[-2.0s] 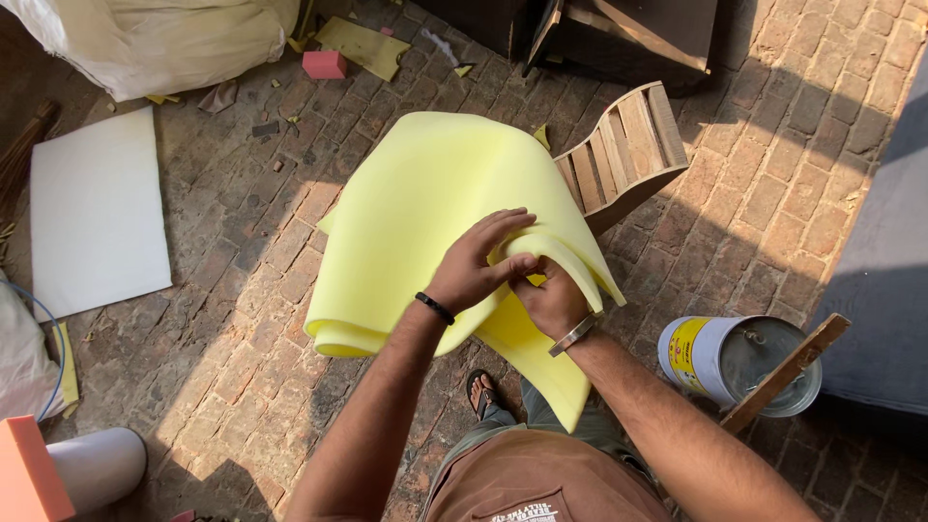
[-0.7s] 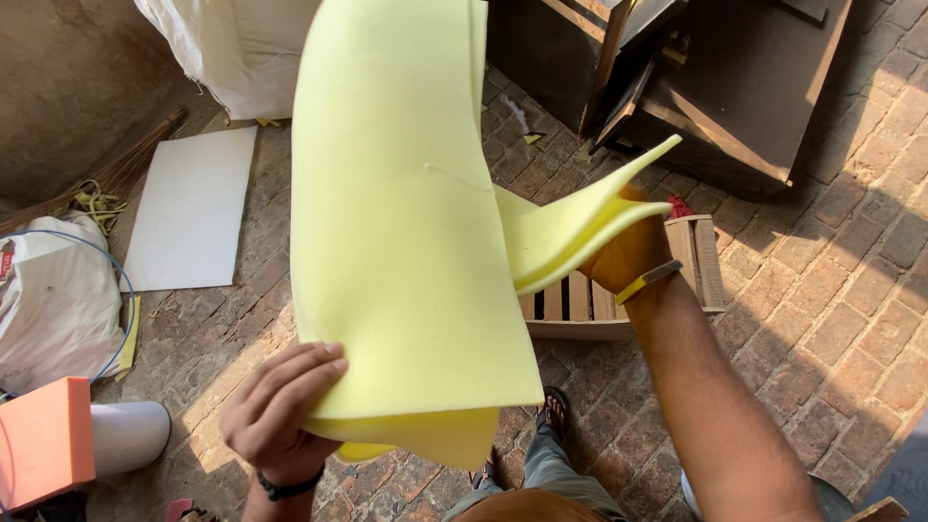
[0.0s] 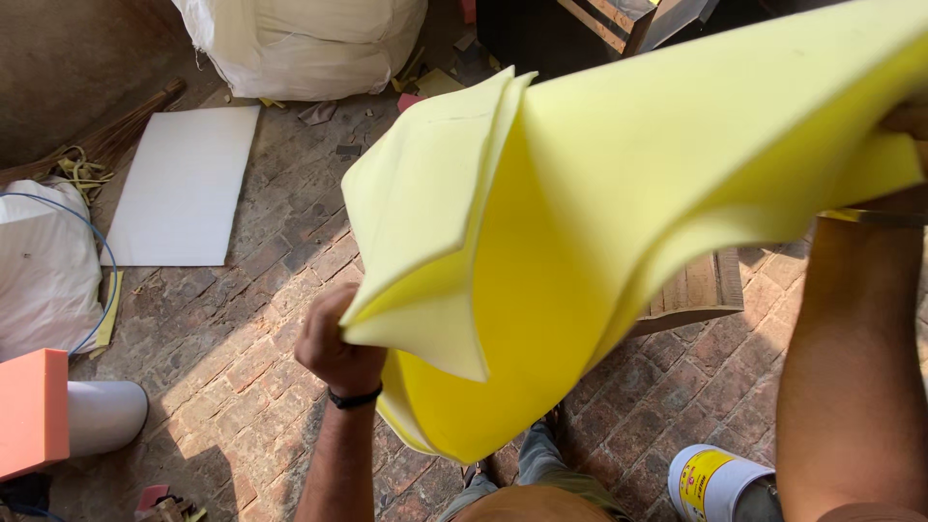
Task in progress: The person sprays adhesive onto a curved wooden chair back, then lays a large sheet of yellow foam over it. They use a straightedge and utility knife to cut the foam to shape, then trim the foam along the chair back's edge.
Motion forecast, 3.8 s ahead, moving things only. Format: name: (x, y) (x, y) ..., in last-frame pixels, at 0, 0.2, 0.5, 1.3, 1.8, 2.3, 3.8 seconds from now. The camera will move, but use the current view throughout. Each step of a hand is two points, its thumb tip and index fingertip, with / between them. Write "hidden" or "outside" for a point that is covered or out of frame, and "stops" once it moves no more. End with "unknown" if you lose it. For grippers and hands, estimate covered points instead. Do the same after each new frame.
large yellow foam sheet: (566, 232) (566, 294) (579, 318) (470, 266) (393, 258) (431, 238) (490, 193)
large yellow foam sheet: hidden hidden hidden (354, 410) (236, 301) stops
left hand: (374, 301)/(361, 301) (252, 279)/(233, 287) (336, 324)/(268, 304) (230, 277)/(244, 272) (70, 304)/(85, 295) (504, 338)/(473, 314) (415, 216)/(429, 203)
right hand: (693, 188)/(675, 159) (699, 303)/(675, 265) (701, 283)/(676, 236) (616, 278)/(596, 255) (664, 269)/(652, 253) (515, 291)/(490, 272) (655, 180)/(694, 187)

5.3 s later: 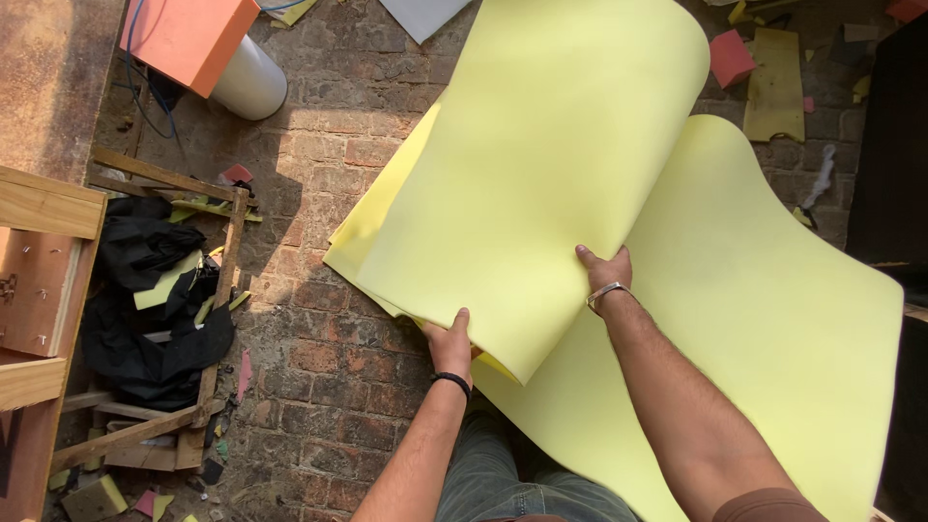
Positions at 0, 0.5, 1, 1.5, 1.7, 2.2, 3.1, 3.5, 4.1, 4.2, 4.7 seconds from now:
large yellow foam sheet: (609, 246) (638, 262) (745, 236) (607, 253) (599, 251) (590, 246) (602, 243) (560, 240) (619, 264) (635, 265) (600, 260)
left hand: (467, 314)/(440, 314) (537, 308)/(529, 242) (666, 378)/(718, 349) (444, 330)/(429, 308) (450, 324)/(437, 299) (568, 346)/(605, 314) (468, 317)/(444, 292) (463, 282)/(484, 285) (533, 297)/(559, 281) (537, 310)/(557, 307) (592, 345)/(588, 316)
right hand: (580, 246)/(601, 245) (568, 192)/(607, 153) (809, 346)/(767, 297) (542, 312)/(582, 308) (529, 301)/(555, 300) (613, 218)/(602, 229) (543, 285)/(505, 274) (501, 287)/(540, 270) (646, 270)/(622, 275) (685, 262)/(647, 267) (624, 305)/(662, 295)

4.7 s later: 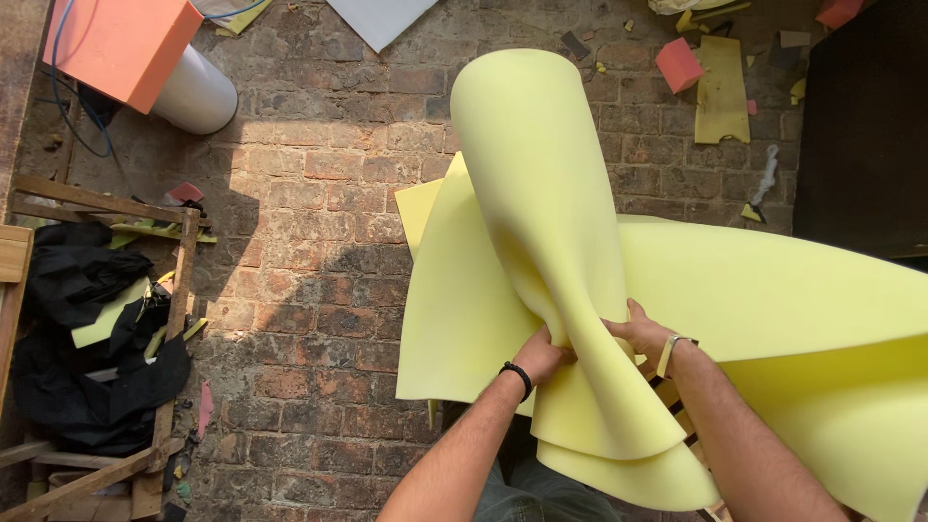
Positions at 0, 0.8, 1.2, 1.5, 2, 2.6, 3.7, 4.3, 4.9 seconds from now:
large yellow foam sheet: (573, 268) (581, 266) (579, 257) (543, 253) (564, 265) (621, 304) (625, 286) (511, 237) outside
left hand: (570, 355)/(564, 325) (518, 308)/(535, 298) (576, 311)/(560, 294) (578, 326)/(568, 311) (469, 295)/(473, 290) (587, 284)/(568, 267) (430, 378)/(431, 392) (385, 313)/(385, 309) outside
right hand: (599, 313)/(633, 299) (634, 305)/(629, 296) (595, 296)/(583, 298) (559, 304)/(567, 282) (617, 330)/(614, 313) (674, 345)/(665, 326) (688, 299)/(673, 298) (595, 290)/(624, 261) outside

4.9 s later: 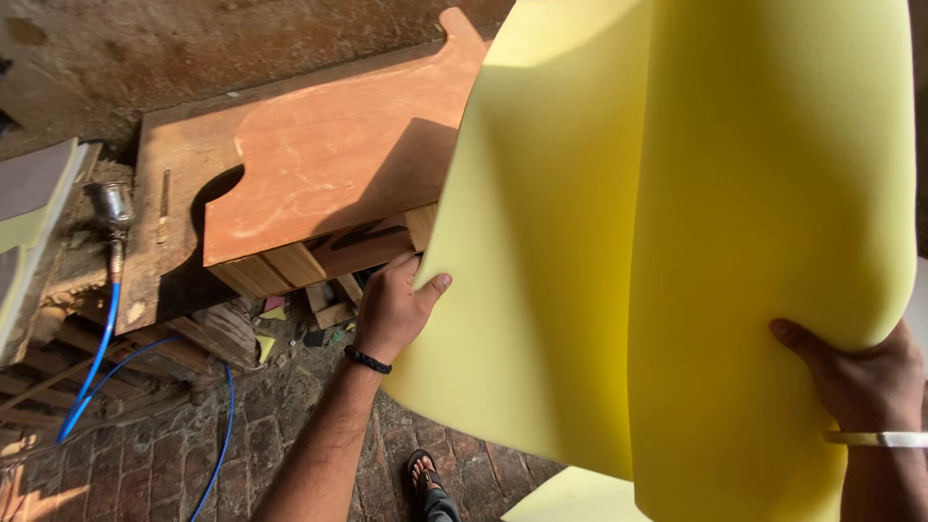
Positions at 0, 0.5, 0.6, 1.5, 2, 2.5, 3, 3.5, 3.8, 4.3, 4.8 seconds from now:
large yellow foam sheet: (652, 246) (353, 107) (336, 97) (318, 114) (319, 124) (315, 124) (319, 127) (322, 134) (331, 132) (345, 135) (354, 146)
left hand: (444, 277)/(435, 273) (206, 190)/(196, 191) (202, 192)/(195, 196) (204, 196)/(196, 197) (212, 201)/(207, 201) (214, 203)/(211, 204) (214, 198)/(196, 186) (221, 184)/(206, 163) (269, 191)/(256, 168) (314, 188)/(304, 167) (370, 165)/(359, 143)
right hand: (773, 321)/(806, 302) (430, 56)/(436, 31) (406, 43)/(410, 21) (358, 44)/(360, 31) (358, 59)/(363, 46) (355, 61)/(361, 50) (352, 57)/(360, 46) (361, 54)/(371, 44) (374, 54)/(384, 44) (393, 65)/(402, 57) (414, 78)/(431, 66)

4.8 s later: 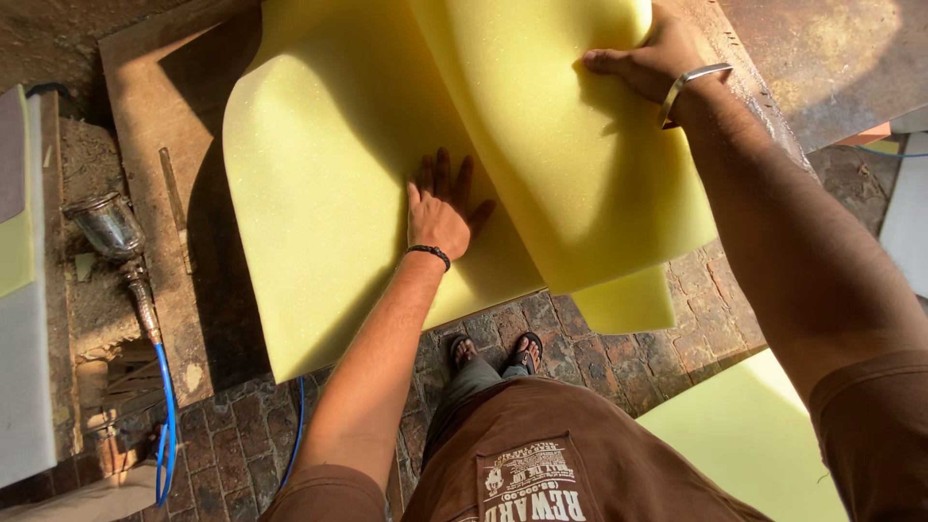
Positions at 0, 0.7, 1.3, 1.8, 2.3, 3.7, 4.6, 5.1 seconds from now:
large yellow foam sheet: (464, 174) (471, 125) (572, 90) (556, 113) (571, 103) (588, 107) (576, 41) (609, 18)
left hand: (487, 199)/(463, 154) (612, 31)/outside outside (614, 81)/(598, 64) (652, 56)/(631, 35) (780, 149)/(752, 101) (604, 32)/outside outside
right hand: (586, 59)/(612, 21) (753, 121)/(745, 102) (891, 118)/(847, 90) (836, 129)/(831, 107) (922, 55)/(909, 41) (824, 191)/(829, 188) (683, 112)/(679, 63) outside

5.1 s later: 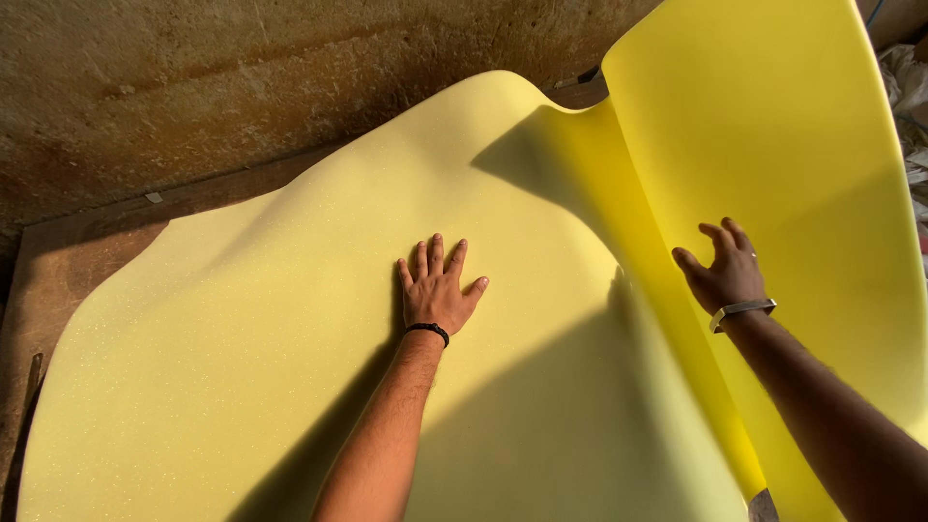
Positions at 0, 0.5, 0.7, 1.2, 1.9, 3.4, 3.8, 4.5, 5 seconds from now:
large yellow foam sheet: (493, 304) (543, 260) (507, 253) (485, 248) (480, 340) (475, 357) (350, 428) (257, 418) (178, 452)
left hand: (482, 279)/(460, 242) (452, 295)/(416, 268) (451, 292)/(415, 262) (451, 293)/(415, 260) (456, 298)/(415, 268) outside/(420, 471) outside outside/(72, 488) (96, 446)/(87, 394)
right hand: (669, 260)/(699, 234) (491, 228)/(475, 189) (477, 163)/(469, 129) (471, 116)/(479, 86) (595, 352)/(601, 305) (549, 332)/(562, 276) (414, 458)/(441, 388) (155, 470)/(178, 397) (60, 495)/(103, 424)

